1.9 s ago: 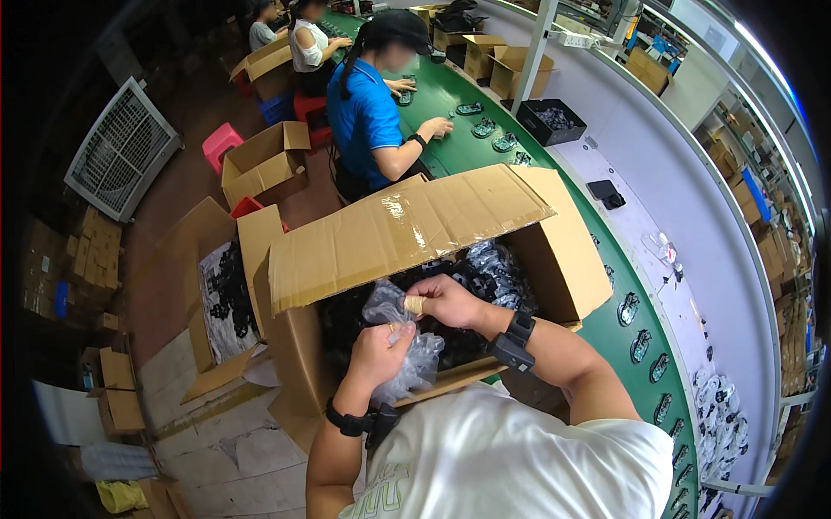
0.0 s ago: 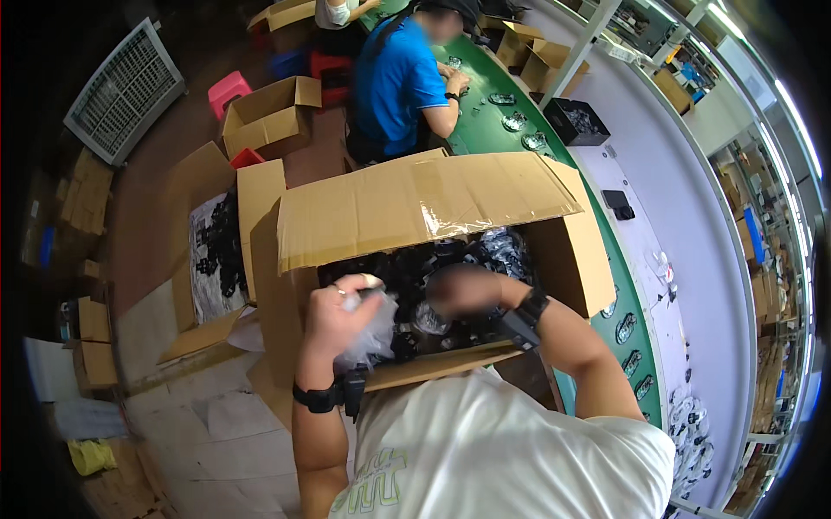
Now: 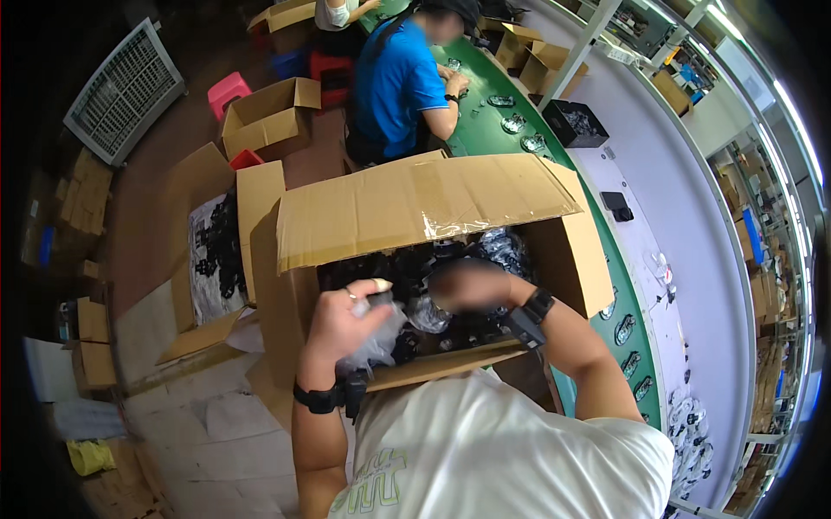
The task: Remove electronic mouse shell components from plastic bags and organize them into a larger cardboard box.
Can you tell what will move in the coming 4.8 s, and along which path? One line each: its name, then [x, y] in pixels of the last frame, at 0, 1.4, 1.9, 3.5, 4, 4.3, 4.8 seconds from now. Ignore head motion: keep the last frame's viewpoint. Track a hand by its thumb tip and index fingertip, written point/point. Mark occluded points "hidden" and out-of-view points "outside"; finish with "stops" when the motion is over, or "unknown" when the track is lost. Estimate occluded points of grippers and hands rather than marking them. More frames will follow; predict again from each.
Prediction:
bunch of empty clear plastic bags: [374, 337] [392, 329] [387, 330] [399, 340] [391, 334] [388, 333] [368, 322]
clear bag of mouse parts: [430, 313] [448, 278] [442, 276] [407, 284] [411, 282] [415, 280] [431, 266]
left hand: [388, 311]/[382, 278] [386, 283]/[377, 282] [385, 284]/[378, 282] [407, 311]/[402, 301] [378, 295]/[380, 300] [373, 293]/[373, 297] [361, 277]/[345, 281]
right hand: [438, 309]/[432, 302] [458, 271]/[453, 267] [451, 267]/[447, 261] [432, 291]/[430, 297] [425, 285]/[409, 263] [432, 269]/[429, 243] [465, 259]/[459, 244]

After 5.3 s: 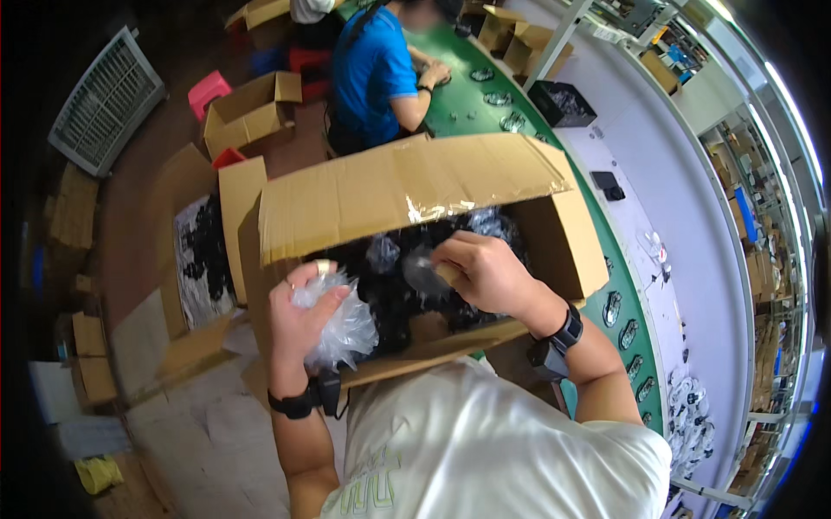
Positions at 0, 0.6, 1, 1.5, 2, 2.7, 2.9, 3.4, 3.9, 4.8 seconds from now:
bunch of empty clear plastic bags: [338, 324] [291, 334] [268, 355] [329, 361] [370, 336] [367, 344] [367, 349] [371, 353] [368, 340] [370, 325]
clear bag of mouse parts: hidden [335, 342] [335, 342] [354, 299] [405, 289] [379, 288] [387, 300] [404, 287] [401, 295] [412, 296]
left hand: [345, 292]/[330, 270] [249, 316]/[247, 320] [235, 344]/[235, 336] [339, 337]/[316, 293] [368, 311]/[367, 294] [354, 294]/[356, 310] [348, 293]/[355, 305] [372, 308]/[371, 312] [371, 306]/[368, 304] [363, 296]/[368, 285]
right hand: [442, 276]/[433, 271] [379, 329]/[353, 326] [380, 304]/[363, 298] [382, 282]/[368, 265] [426, 258]/[422, 254] [405, 314]/[391, 244] [410, 286]/[398, 261] [420, 265]/[410, 256] [425, 277]/[408, 268] [435, 269]/[425, 260]

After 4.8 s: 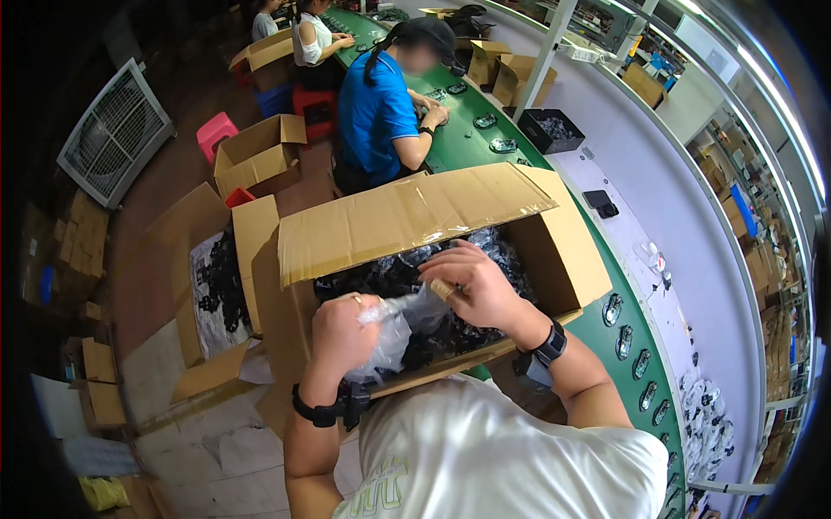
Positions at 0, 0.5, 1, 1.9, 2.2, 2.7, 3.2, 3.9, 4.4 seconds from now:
bunch of empty clear plastic bags: [383, 344] [367, 318] [384, 345] [285, 399] [306, 405] [382, 344] [322, 319] hidden hidden
left hand: [376, 318]/[380, 308] [333, 305]/[340, 288] [337, 355]/[323, 328] [283, 407]/[276, 403] [307, 403]/[302, 401] [378, 352]/[370, 343] [319, 326]/[315, 320] [302, 316]/[300, 314] [305, 326]/[303, 325]
right hand: [440, 291]/[431, 283] [373, 338]/[362, 297] [390, 340]/[380, 323] [430, 385]/[379, 341] [488, 379]/[457, 357] [559, 361]/[555, 335] [577, 355]/[572, 338] [567, 394]/[557, 378] [538, 391]/[516, 379]

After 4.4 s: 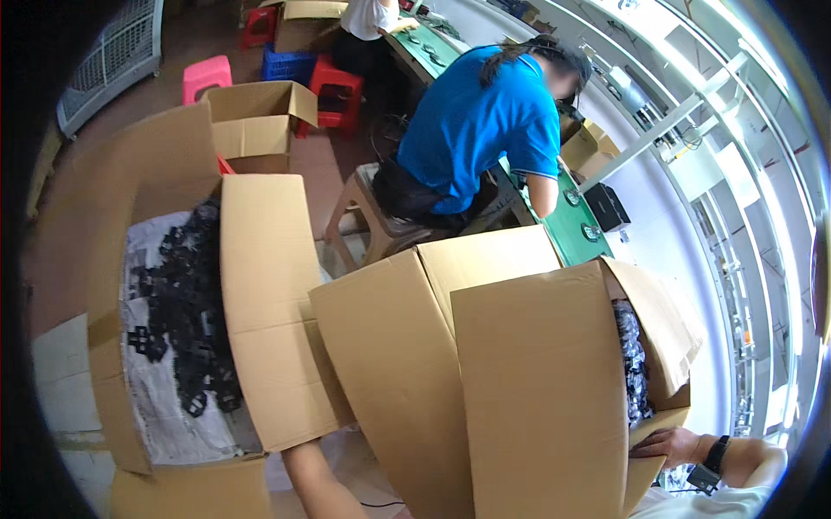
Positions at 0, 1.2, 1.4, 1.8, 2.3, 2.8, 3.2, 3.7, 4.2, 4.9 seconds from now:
clear bag of mouse parts: hidden hidden hidden hidden hidden hidden [588, 361] [655, 380] [663, 392] [657, 408]
left hand: [297, 388]/[292, 384] [298, 405]/[291, 404] [294, 408]/[287, 408] [273, 420]/[264, 420] outside [569, 341]/[564, 311] [593, 380]/[583, 348] [662, 399]/[646, 358] [666, 405]/[653, 378] [654, 399]/[654, 390]
right hand: [650, 461]/[633, 456] [645, 464]/[630, 456] [644, 468]/[626, 460] [634, 464]/[617, 457] [647, 467]/[637, 455] [681, 428]/[676, 416] [675, 426]/[669, 409] [671, 394]/[667, 378] [668, 396]/[666, 366] [660, 390]/[659, 383]

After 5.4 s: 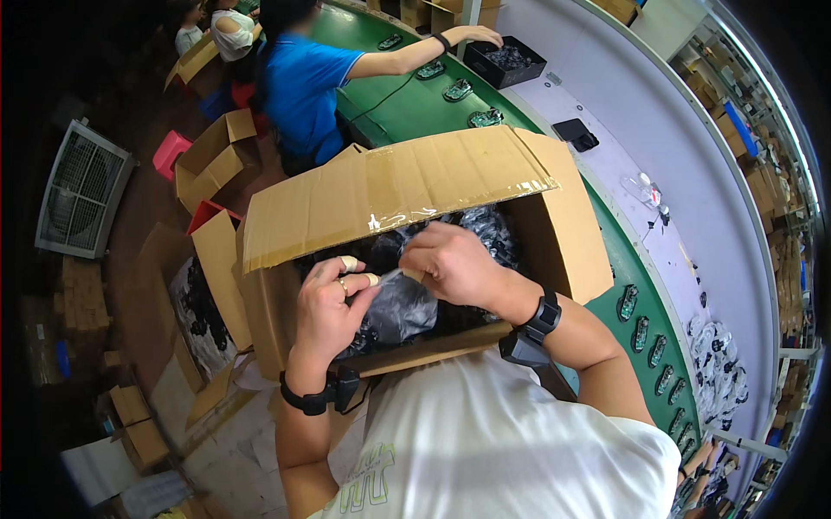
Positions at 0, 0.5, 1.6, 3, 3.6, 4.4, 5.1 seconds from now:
clear bag of mouse parts: [400, 306] [384, 287] [437, 310] hidden hidden hidden hidden
clear bag of mouse parts: hidden hidden [392, 303] [409, 305] [383, 264] [402, 298] [393, 298]
left hand: [371, 290]/[371, 277] [357, 281]/[351, 275] [391, 306]/[383, 283] [382, 297]/[381, 291] [347, 267]/[344, 264] [374, 289]/[368, 283] [358, 275]/[351, 270]
right hand: [417, 274]/[412, 266] [417, 267]/[422, 261] [407, 286]/[401, 282] [416, 276]/[410, 271] [419, 277]/[426, 262] [426, 270]/[414, 261] [414, 258]/[409, 247]

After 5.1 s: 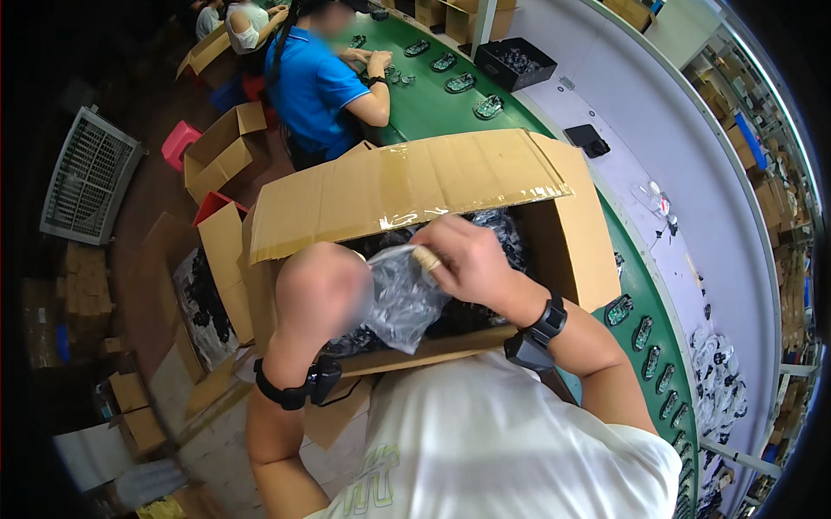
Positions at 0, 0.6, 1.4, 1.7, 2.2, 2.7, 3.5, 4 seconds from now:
clear bag of mouse parts: [401, 297] [476, 308] [450, 316] [462, 309] [457, 318] hidden hidden hidden
clear bag of mouse parts: hidden hidden [399, 295] [398, 289] [415, 273] [442, 288] [447, 270] [439, 293]
clear bag of mouse parts: hidden hidden hidden hidden hidden hidden [355, 313] [397, 277]
left hand: [366, 272]/[360, 267] [378, 308]/[373, 294] [388, 286]/[388, 273] [371, 277]/[375, 271] [388, 283]/[377, 257] [363, 292]/[356, 292] [350, 310]/[348, 303] [382, 276]/[379, 280]
right hand: [424, 258]/[420, 246] [440, 273]/[441, 271] [421, 290]/[416, 273] [432, 266]/[430, 272] [424, 282]/[425, 273] [475, 268]/[460, 260] [463, 288]/[474, 281] [460, 286]/[449, 278]

